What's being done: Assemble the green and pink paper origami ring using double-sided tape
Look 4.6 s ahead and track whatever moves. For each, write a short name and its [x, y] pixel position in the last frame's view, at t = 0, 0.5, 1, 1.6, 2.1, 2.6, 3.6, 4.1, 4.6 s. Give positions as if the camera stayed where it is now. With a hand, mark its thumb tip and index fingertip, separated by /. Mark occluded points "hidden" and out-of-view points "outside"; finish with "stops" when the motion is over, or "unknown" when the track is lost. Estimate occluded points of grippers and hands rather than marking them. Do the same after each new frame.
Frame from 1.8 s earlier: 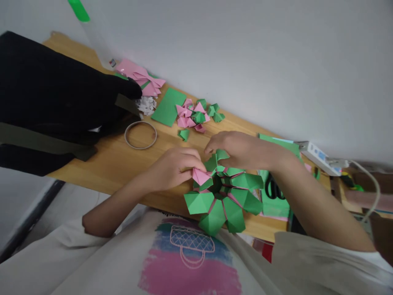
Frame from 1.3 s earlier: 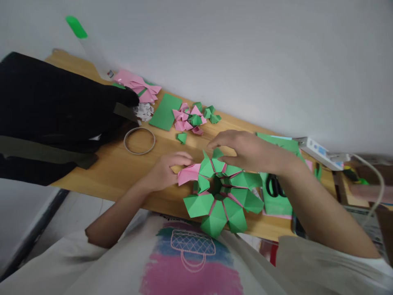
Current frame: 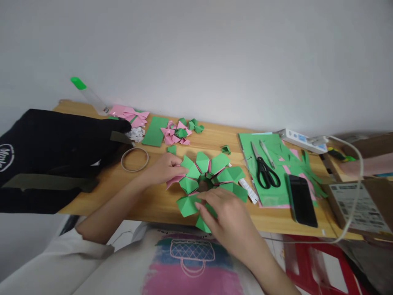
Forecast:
green and pink origami ring: [209, 185] [207, 186] [205, 183] [208, 173] [211, 172] [212, 174] [209, 158] [212, 156] [211, 153]
folded pink paper unit: hidden hidden hidden hidden hidden hidden [167, 176] [176, 182] [180, 180]
left hand: [186, 172]/[173, 181] [193, 164]/[173, 173] [171, 152]/[170, 150] [173, 153]/[173, 150] [175, 145]/[176, 144] [182, 144]/[180, 147] [168, 170]/[169, 170] [178, 176]/[178, 177] [178, 180]/[181, 176]
right hand: [198, 204]/[193, 203] [206, 200]/[200, 203] [188, 209]/[193, 185] [205, 194]/[203, 176] [200, 194]/[197, 170] [211, 199]/[201, 172] [226, 183]/[205, 163] [243, 173]/[216, 163] [230, 187]/[219, 183]

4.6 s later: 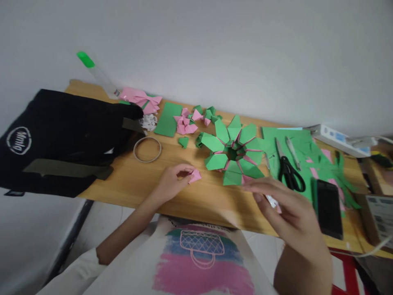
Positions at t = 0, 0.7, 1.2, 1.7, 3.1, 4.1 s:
left hand: [191, 175]/[195, 171] [213, 181]/[215, 181] [238, 183]/[234, 184] [242, 184]/[235, 187] [239, 184]/[236, 185] [245, 184]/[238, 186]
right hand: [256, 193]/[244, 189] [231, 190]/[229, 177] [243, 191]/[243, 182] [245, 195]/[243, 186] [243, 195]/[240, 190] [246, 193]/[245, 193]

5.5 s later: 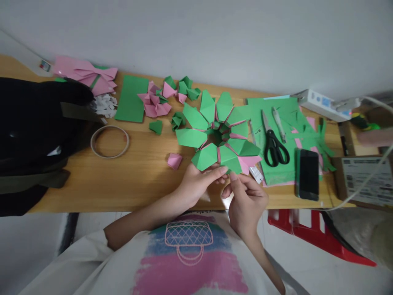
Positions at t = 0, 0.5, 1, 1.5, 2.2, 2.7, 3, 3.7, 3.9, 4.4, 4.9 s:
roll of double-sided tape: [110, 142] [110, 142] [110, 142] [108, 142] [200, 223] [207, 229] [194, 225] [193, 216] [186, 222] [175, 212] [172, 211]
black-handled scissors: [273, 143] [273, 143] [273, 143] [273, 143] [273, 143] [273, 143] [273, 143] [271, 144] [271, 142] outside [283, 239]
left hand: [232, 169]/[222, 165] [231, 171]/[218, 174] [233, 168]/[217, 174] [123, 149]/[130, 153] [168, 272]/[177, 265] [185, 268]/[206, 250] [186, 265]/[190, 255] [189, 235]/[191, 205] [181, 240]/[186, 210] [167, 225]/[171, 193] [168, 232]/[178, 193]
right hand: [230, 173]/[227, 178] [229, 172]/[227, 181] [228, 172]/[225, 188] [215, 189]/[213, 201] [215, 213]/[196, 206] [222, 220]/[205, 210] [204, 215]/[198, 201] [272, 154]/[277, 152] [271, 148]/[275, 150] outside [275, 271]/[258, 216]

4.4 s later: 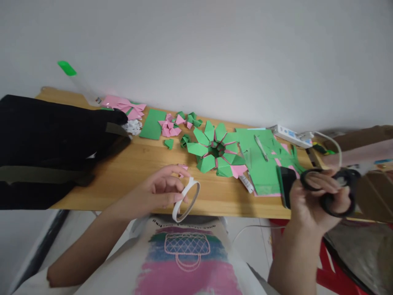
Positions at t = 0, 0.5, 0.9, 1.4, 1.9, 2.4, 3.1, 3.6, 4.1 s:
roll of double-sided tape: [186, 201] [185, 196] [192, 201] [193, 210] [169, 175] [141, 167] stops
black-handled scissors: [330, 187] [264, 215] [249, 219] [250, 216] [272, 171] [258, 167] stops
small white piece of tape: hidden hidden hidden [206, 189] [176, 165] [194, 175] [220, 188] [236, 183] [223, 178]
left hand: [186, 197]/[187, 179] [189, 196]/[194, 175] [196, 203]/[204, 182] [199, 205]/[200, 199] [169, 184]/[176, 172] [181, 176]/[187, 169] [209, 188]/[215, 179] [223, 175]/[223, 180] [222, 173]/[222, 176]
right hand: [344, 185]/[326, 176] [260, 235]/[249, 207] [252, 245]/[264, 242] [256, 231]/[267, 241] [268, 182]/[277, 191] [255, 178]/[254, 180] [224, 191]/[224, 194] [235, 187]/[236, 187] [225, 179]/[226, 180]

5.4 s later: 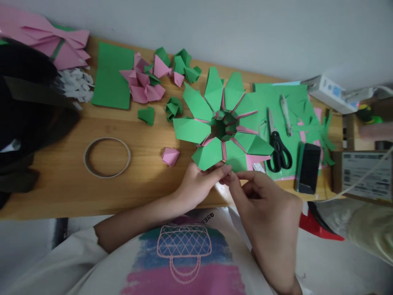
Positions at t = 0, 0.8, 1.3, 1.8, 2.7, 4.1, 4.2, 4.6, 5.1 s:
roll of double-sided tape: [107, 157] [107, 157] [107, 157] [107, 157] [217, 237] [163, 205] [161, 208] [159, 217] [159, 221]
black-handled scissors: [277, 145] [277, 145] [277, 145] [277, 145] [277, 145] [281, 148] [302, 151] outside hidden
small white piece of tape: hidden hidden [239, 175] [247, 167] stops
left hand: [234, 166]/[227, 170] [235, 172]/[224, 177] [241, 174]/[233, 178] [139, 176]/[141, 178] [188, 281]/[218, 274] [154, 236]/[150, 194] [149, 237]/[145, 197] [152, 246]/[143, 201] [157, 249]/[157, 197]
right hand: [231, 176]/[234, 182] [232, 176]/[233, 183] [245, 173]/[242, 183] [242, 163]/[238, 160] [240, 224]/[219, 205] [284, 157]/[290, 150] [307, 158]/[307, 158] outside unknown

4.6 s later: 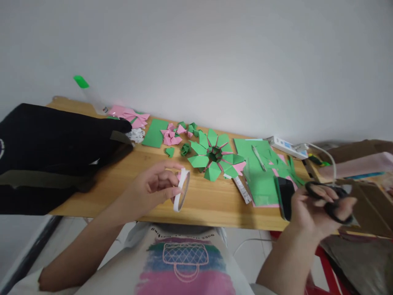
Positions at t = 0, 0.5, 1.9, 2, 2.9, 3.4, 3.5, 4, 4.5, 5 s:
roll of double-sided tape: [182, 190] [181, 192] [188, 211] [197, 215] [214, 203] stops
black-handled scissors: [329, 199] hidden [254, 185] [261, 175] [247, 189] [229, 177] [229, 175] [246, 185] [239, 189] [239, 191]
small white piece of tape: hidden hidden [197, 185] [203, 183] [200, 177] [201, 176] [202, 177] [214, 186] [219, 191] [220, 197]
left hand: [183, 190]/[182, 171] [184, 193]/[184, 174] [190, 212]/[197, 186] [198, 207]/[202, 184] [201, 182]/[198, 178] [204, 179]/[202, 176] [204, 181]/[204, 177] [213, 193]/[215, 186] [213, 199]/[219, 188] [205, 197]/[218, 187]

